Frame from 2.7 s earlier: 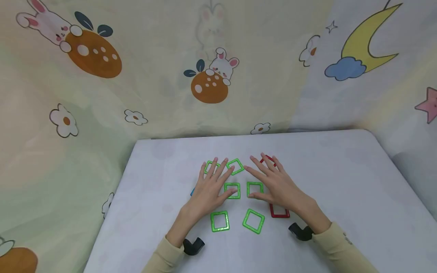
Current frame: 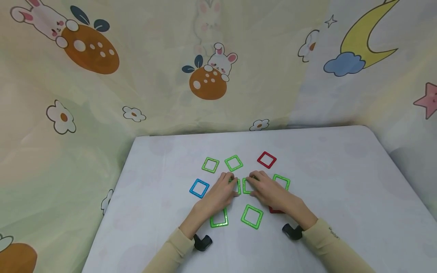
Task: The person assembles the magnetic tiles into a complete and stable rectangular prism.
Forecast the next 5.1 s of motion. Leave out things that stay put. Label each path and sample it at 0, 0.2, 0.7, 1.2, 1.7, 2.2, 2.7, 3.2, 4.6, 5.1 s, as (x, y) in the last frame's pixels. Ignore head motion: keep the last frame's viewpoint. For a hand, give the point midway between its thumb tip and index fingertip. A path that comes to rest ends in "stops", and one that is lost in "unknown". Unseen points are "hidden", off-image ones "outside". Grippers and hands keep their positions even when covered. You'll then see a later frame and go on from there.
left hand: (241, 188) (242, 188) (242, 188) (242, 188) (236, 188) (226, 186) (213, 186) (210, 187) stops

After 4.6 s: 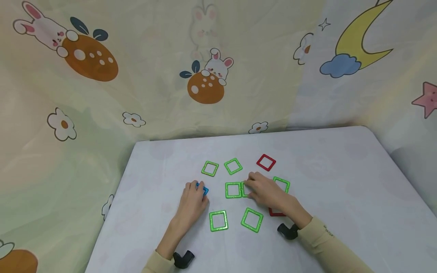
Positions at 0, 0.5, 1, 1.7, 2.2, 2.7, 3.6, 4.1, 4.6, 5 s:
blue square magnetic tile: (201, 190) (203, 189) (206, 188) (213, 187) (216, 187) (218, 187) (222, 188) stops
left hand: (204, 191) (206, 188) (209, 186) (218, 185) (220, 185) (222, 186) (226, 189) (228, 190) (227, 185) (224, 181)

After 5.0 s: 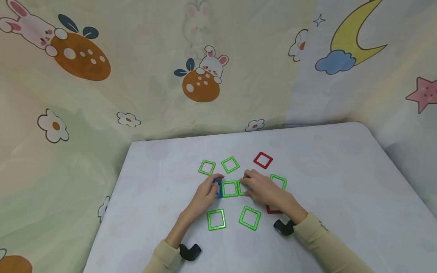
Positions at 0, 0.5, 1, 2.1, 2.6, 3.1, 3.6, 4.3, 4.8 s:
right hand: (243, 190) (243, 189) (243, 188) (241, 200) (247, 210) (249, 216) (249, 219) (246, 219) (248, 213)

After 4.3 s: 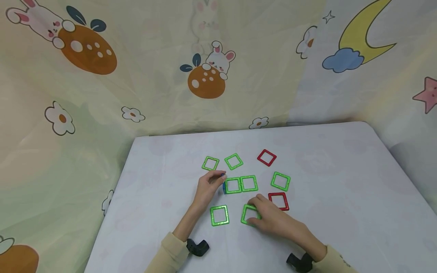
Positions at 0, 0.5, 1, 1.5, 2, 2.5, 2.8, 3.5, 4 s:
green square magnetic tile: (251, 215) (250, 215) (249, 212) (246, 206) (243, 201) (241, 200) (239, 198) (234, 193) (233, 192)
right hand: (250, 216) (252, 210) (249, 208) (246, 205) (243, 202) (240, 200) (239, 197) (233, 194) (232, 192)

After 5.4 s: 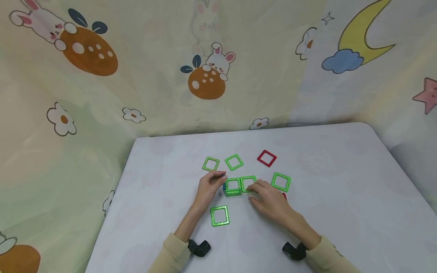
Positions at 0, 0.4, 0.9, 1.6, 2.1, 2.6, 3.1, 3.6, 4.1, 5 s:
red square magnetic tile: (283, 197) hidden hidden (278, 202) (280, 203) (281, 204) (280, 205) (279, 205) (278, 204) (272, 200)
right hand: (250, 196) (258, 199) (266, 202) (272, 206) (277, 205) (277, 206) (280, 200) (279, 200) (278, 200) (271, 200)

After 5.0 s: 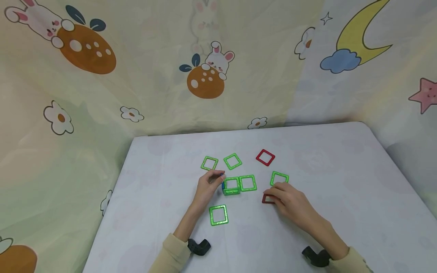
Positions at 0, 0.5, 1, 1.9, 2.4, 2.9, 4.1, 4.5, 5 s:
red square magnetic tile: (271, 199) (266, 196) (263, 194) (254, 192) (251, 191) (249, 190) stops
right hand: (270, 199) (264, 196) (262, 196) (251, 193) (248, 193) (245, 192) (248, 176) (247, 178) (244, 181)

